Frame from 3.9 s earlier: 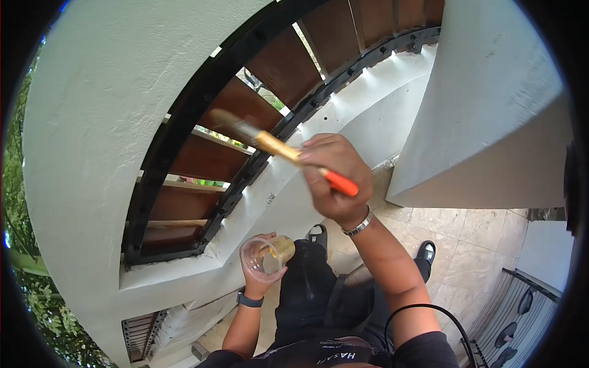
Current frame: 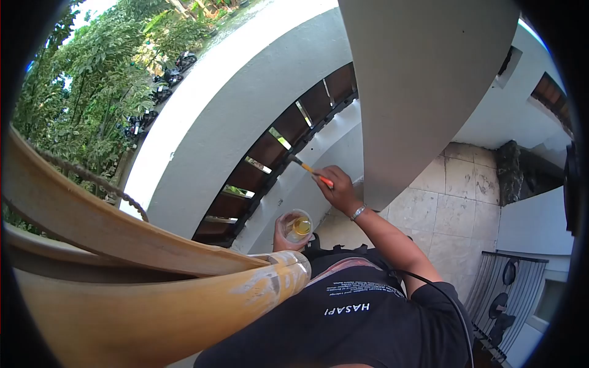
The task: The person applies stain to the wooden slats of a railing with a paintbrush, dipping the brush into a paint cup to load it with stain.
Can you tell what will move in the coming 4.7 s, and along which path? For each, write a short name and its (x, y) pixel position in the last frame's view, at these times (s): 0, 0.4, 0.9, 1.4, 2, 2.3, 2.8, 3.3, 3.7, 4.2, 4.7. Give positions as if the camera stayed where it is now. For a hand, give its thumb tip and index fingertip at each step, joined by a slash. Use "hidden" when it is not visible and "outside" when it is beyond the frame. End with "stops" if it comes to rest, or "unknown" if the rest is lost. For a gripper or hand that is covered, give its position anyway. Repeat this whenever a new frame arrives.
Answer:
paintbrush with orange-tipped wooden handle: (310, 170) (469, 222) (531, 173) (515, 108) (528, 131) (530, 137) (492, 120) (464, 99) (418, 68) (379, 68) (381, 63)
clear plastic cup of stain: (296, 226) (389, 224) (478, 163) (481, 112) (502, 140) (502, 153) (478, 138) (453, 111) (431, 101) (456, 150) (456, 155)
left hand: (314, 237)/(295, 214) (394, 239)/(388, 211) (482, 181)/(477, 149) (486, 126)/(476, 96) (506, 150)/(497, 128) (510, 161)/(496, 144) (486, 144)/(469, 130) (461, 115)/(442, 104) (440, 101)/(423, 99) (461, 144)/(447, 148) (461, 148)/(446, 154)
right hand: (317, 180)/(318, 172) (472, 232)/(478, 226) (538, 184)/(537, 179) (523, 109)/(522, 105) (530, 130)/(532, 124) (534, 139)/(535, 132) (502, 112)/(496, 113) (474, 101)/(463, 100) (429, 71)/(419, 69) (389, 74)/(382, 68) (390, 70)/(384, 63)

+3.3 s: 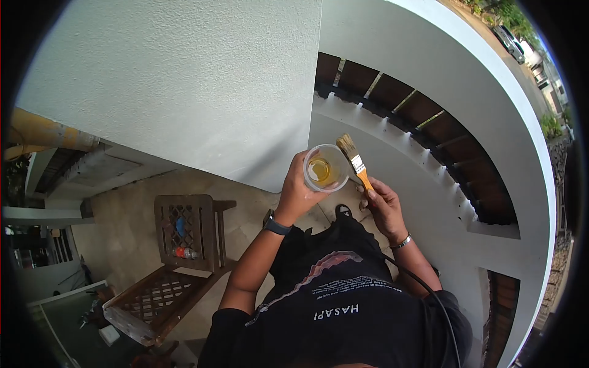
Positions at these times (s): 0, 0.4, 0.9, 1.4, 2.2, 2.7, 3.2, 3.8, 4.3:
paintbrush with orange-tipped wooden handle: (363, 176) (367, 108) (337, 76) (343, 74) (336, 86) (338, 88) (346, 88) (344, 69) (334, 74)
clear plastic cup of stain: (325, 168) (337, 144) (335, 210) (331, 214) (329, 212) (328, 210) (328, 208) (333, 209) (332, 210)
left hand: (333, 182)/(316, 150) (350, 155)/(329, 134) (348, 212)/(328, 199) (344, 215)/(324, 203) (342, 216)/(322, 202) unknown
right hand: (371, 191)/(363, 176) (374, 120)/(370, 110) (341, 89)/(341, 80) (346, 87)/(346, 77) (346, 94)/(344, 85) (347, 96)/(346, 87) (357, 98)/(354, 89) (349, 82)/(349, 73) (342, 85)/(340, 76)

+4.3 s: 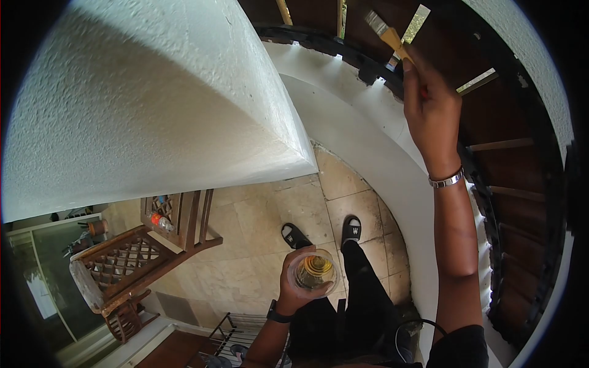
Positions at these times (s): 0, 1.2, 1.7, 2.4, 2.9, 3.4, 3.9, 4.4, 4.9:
paintbrush with orange-tipped wooden handle: (393, 40) (400, 67) (408, 67) (405, 71) (442, 91) outside (391, 27) (395, 5) outside
clear plastic cup of stain: (314, 271) (313, 276) (308, 273) (311, 271) (314, 269) (322, 265) (327, 272) (311, 285) (296, 289)
right hand: (406, 68)/(404, 49) (415, 92)/(412, 73) (424, 88)/(423, 70) (418, 92)/(417, 73) (443, 119)/(454, 99) (432, 40)/(419, 11) (384, 57)/(390, 32) (403, 40)/(404, 25) (397, 26)/(403, 14)

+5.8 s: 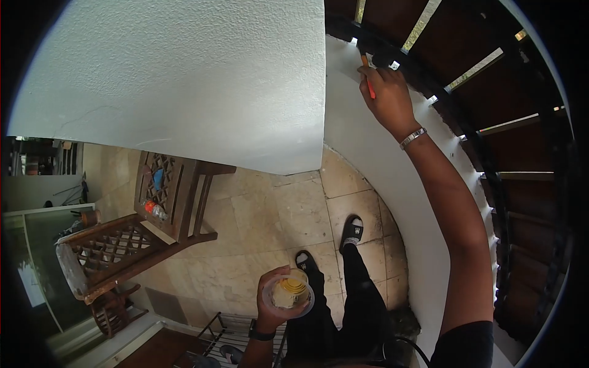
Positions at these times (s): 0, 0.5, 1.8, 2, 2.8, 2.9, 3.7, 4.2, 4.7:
paintbrush with orange-tipped wooden handle: (365, 63) (362, 71) (332, 44) (370, 73) hidden hidden outside outside hidden
clear plastic cup of stain: (288, 293) (292, 289) (291, 295) (292, 295) outside outside outside outside outside
left hand: (308, 302)/(283, 274) (313, 300)/(288, 271) (311, 305)/(286, 278) (312, 303)/(287, 276) outside outside outside outside outside
right hand: (365, 82)/(365, 74) (361, 86)/(361, 78) (330, 61)/(329, 54) (367, 87)/(369, 80) unknown

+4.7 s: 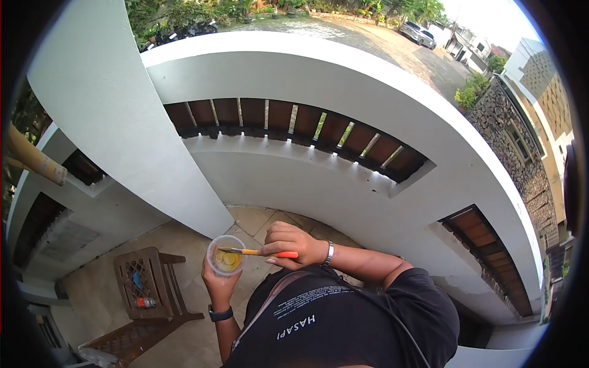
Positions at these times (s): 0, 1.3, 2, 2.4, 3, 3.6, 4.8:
paintbrush with orange-tipped wooden handle: (251, 252) (192, 124) (193, 114) (195, 115) (195, 125) (191, 116) (185, 129)
clear plastic cup of stain: (226, 256) (224, 210) (224, 215) (224, 220) stops
left hand: (240, 265)/(216, 244) (235, 209)/(216, 205) (236, 214)/(216, 210) (236, 219)/(216, 214) stops
right hand: (267, 260)/(261, 252) (197, 128)/(193, 123) (196, 123)/(193, 118) (199, 124)/(196, 119) (199, 128)/(196, 123) (193, 124)/(191, 119) (189, 133)/(185, 128)

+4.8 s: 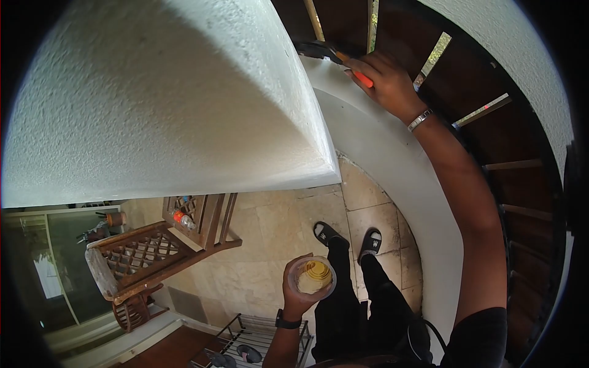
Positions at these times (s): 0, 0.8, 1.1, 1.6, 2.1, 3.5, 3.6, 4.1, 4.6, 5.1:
paintbrush with orange-tipped wooden handle: (344, 59) (342, 45) (363, 31) (367, 28) (388, 45) (342, 84) (338, 103) (350, 92) (319, 82) (369, 34)
clear plastic cup of stain: (313, 277) (316, 276) (320, 278) (320, 281) (325, 281) (324, 286) (326, 286) (327, 286) (315, 289) (318, 291)
left hand: (330, 284)/(306, 259) (334, 283)/(311, 259) (337, 283)/(315, 260) (338, 287)/(315, 264) (342, 289)/(321, 263) (341, 294)/(319, 269) (342, 294)/(320, 269) (343, 294)/(322, 268) (332, 296)/(312, 271) (334, 298)/(312, 272)
right hand: (352, 72)/(348, 57) (350, 58)/(346, 43) (359, 43)/(360, 29) (370, 44)/(370, 29) (381, 62)/(389, 51) (348, 104)/(346, 94) (344, 116)/(342, 106) (354, 104)/(354, 96) (322, 97)/(323, 89) (364, 55)/(368, 41)

